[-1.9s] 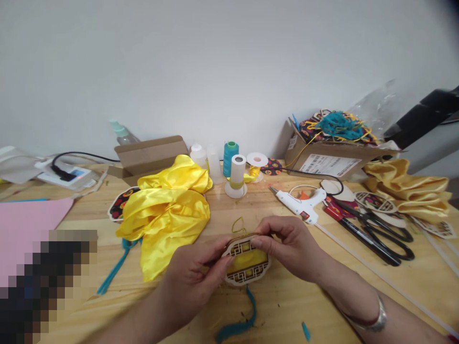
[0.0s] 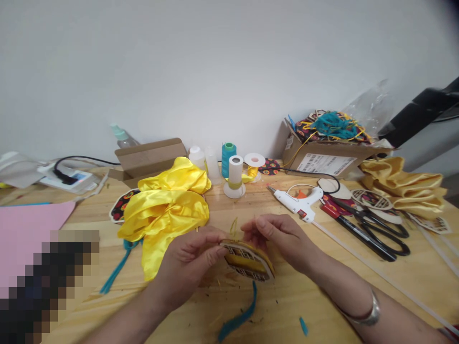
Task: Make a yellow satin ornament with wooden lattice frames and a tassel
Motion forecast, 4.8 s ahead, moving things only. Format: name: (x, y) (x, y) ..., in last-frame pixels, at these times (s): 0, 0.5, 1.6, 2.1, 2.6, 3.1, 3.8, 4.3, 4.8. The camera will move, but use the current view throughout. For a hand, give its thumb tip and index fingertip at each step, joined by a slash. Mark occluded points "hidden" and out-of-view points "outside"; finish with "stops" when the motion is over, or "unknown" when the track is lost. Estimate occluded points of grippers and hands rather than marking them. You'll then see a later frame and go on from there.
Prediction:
wooden ornament with teal tassel: (247, 260) (256, 315) (246, 230) (244, 238) (249, 256) (245, 250) stops
left hand: (228, 246)/(234, 248) (235, 287)/(244, 289) (230, 238)/(234, 224) (229, 239)/(231, 229) (232, 250)/(234, 243) (231, 246)/(235, 233) (231, 249)/(230, 239) (232, 251)/(231, 238) (241, 265)/(237, 237)
right hand: (254, 221)/(242, 236) (243, 283)/(242, 298) (258, 215)/(257, 220) (256, 228)/(254, 220) (262, 250)/(266, 240) (261, 245)/(263, 243) (262, 246)/(262, 242) (261, 245)/(262, 240) (260, 240)/(255, 219)

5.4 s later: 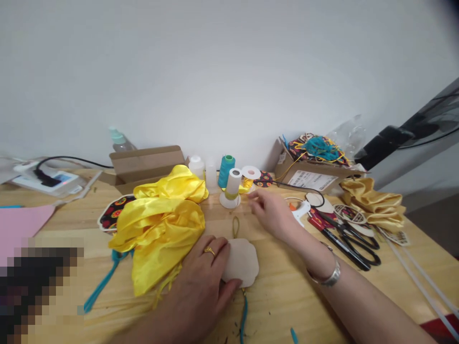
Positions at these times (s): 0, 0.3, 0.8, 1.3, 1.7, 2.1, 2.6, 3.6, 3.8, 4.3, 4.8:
small yellow satin cutout: (244, 188) (245, 187) (253, 197) (237, 261) (226, 259) (211, 238) (233, 246) (218, 277) (213, 282) (206, 279) (204, 275)
translucent squeeze glue bottle: (211, 175) (211, 175) (211, 175) (211, 175) (211, 175) (211, 175) (211, 175) (211, 175) (211, 175) (210, 180) (220, 203)
left hand: (232, 276)/(233, 249) (231, 275)/(233, 249) (231, 273)/(229, 238) (231, 264)/(230, 225) (228, 253)/(230, 252) (209, 236)/(214, 231) (202, 241)/(210, 221) (219, 269)/(223, 272) (223, 277)/(221, 271) (202, 286)/(209, 271) unknown
right hand: (253, 202)/(249, 200) (256, 201)/(248, 201) (264, 207)/(261, 206) (245, 259)/(243, 240) (243, 239)/(238, 230) (253, 250)/(247, 276) (240, 246)/(244, 251) (220, 163)/(224, 161) (202, 164)/(220, 160) (202, 165)/(216, 163) (213, 184)/(234, 189)

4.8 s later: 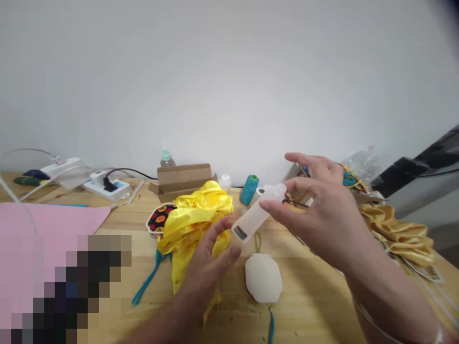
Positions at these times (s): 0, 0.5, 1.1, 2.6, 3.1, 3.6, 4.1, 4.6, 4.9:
translucent squeeze glue bottle: (257, 214) (261, 252) (297, 231) (292, 238) (291, 240) (290, 241) (296, 239) (301, 249) (300, 256)
right hand: (262, 198)/(275, 203) (274, 263)/(256, 251) (283, 237)/(281, 228) (279, 246)/(284, 246) (277, 248)/(282, 249) (275, 247)/(282, 248) (284, 246)/(291, 248) (286, 260)/(295, 259) (290, 274)/(295, 269)

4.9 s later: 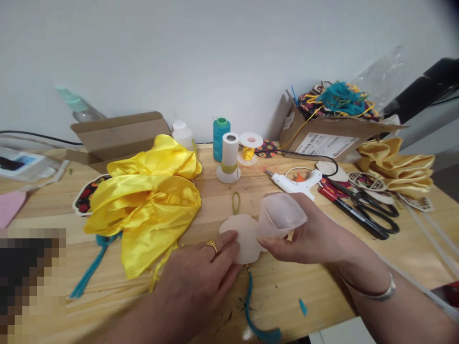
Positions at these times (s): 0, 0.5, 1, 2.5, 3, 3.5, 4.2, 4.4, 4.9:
translucent squeeze glue bottle: (280, 216) (283, 213) (280, 202) (257, 207) (257, 208) (259, 207) (256, 214) (257, 216) (281, 193)
left hand: (236, 261)/(240, 242) (237, 261)/(240, 242) (235, 261)/(240, 245) (229, 265)/(235, 254) (233, 265)/(235, 255) (230, 264)/(236, 252) (228, 266)/(237, 249) (227, 267)/(236, 251) (234, 265)/(237, 249)
right hand: (264, 241)/(271, 235) (265, 236)/(273, 230) (257, 216)/(272, 216) (234, 220)/(247, 219) (234, 224)/(249, 220) (238, 221)/(249, 218) (233, 234)/(247, 226) (232, 235)/(246, 227) (255, 206)/(267, 200)

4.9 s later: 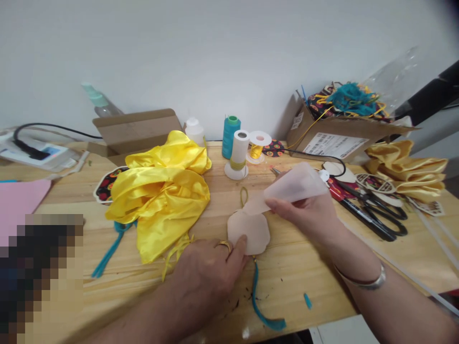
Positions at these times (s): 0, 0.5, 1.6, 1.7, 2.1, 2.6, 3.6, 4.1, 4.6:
translucent squeeze glue bottle: (290, 188) (299, 197) (289, 205) (287, 205) (285, 210) (286, 209) (281, 211) (276, 227) (271, 232)
left hand: (242, 257)/(244, 242) (224, 219)/(229, 219) (243, 209)/(237, 215) (243, 209)/(236, 215) (242, 209)/(236, 216) (244, 210)/(235, 216) (241, 212)/(238, 218) (241, 213)/(236, 218) (243, 216)/(238, 218)
right hand: (265, 200)/(276, 195) (271, 218)/(279, 210) (266, 222)/(276, 215) (265, 222)/(274, 216) (263, 227)/(272, 217) (266, 226)/(277, 215) (261, 227)/(271, 217) (255, 254)/(261, 230) (250, 258)/(257, 234)

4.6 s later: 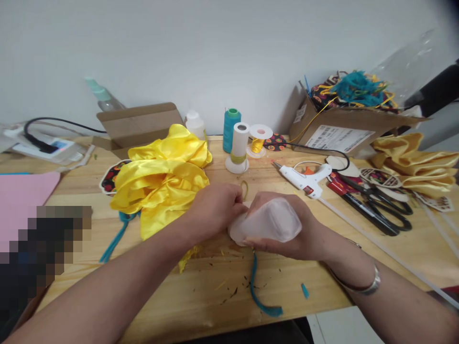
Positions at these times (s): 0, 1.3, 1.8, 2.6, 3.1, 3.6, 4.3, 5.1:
small yellow satin cutout: hidden hidden hidden hidden hidden hidden (198, 211) (183, 195)
translucent squeeze glue bottle: (268, 222) (290, 209) (272, 221) (292, 202) (302, 178) (322, 168) (285, 142) (202, 148)
left hand: (243, 208)/(238, 211) (244, 204)/(237, 210) (241, 206)/(236, 211) (246, 205)/(236, 210) (245, 204)/(235, 210) (245, 190)/(239, 194) (208, 194)/(207, 180) (179, 167)/(186, 163)
right hand: (247, 247)/(254, 224) (274, 233)/(283, 224) (252, 250)/(257, 225) (275, 225)/(282, 218) (276, 193)/(288, 186) (289, 168)/(299, 147) (277, 157)/(294, 142) (205, 156)/(202, 150)

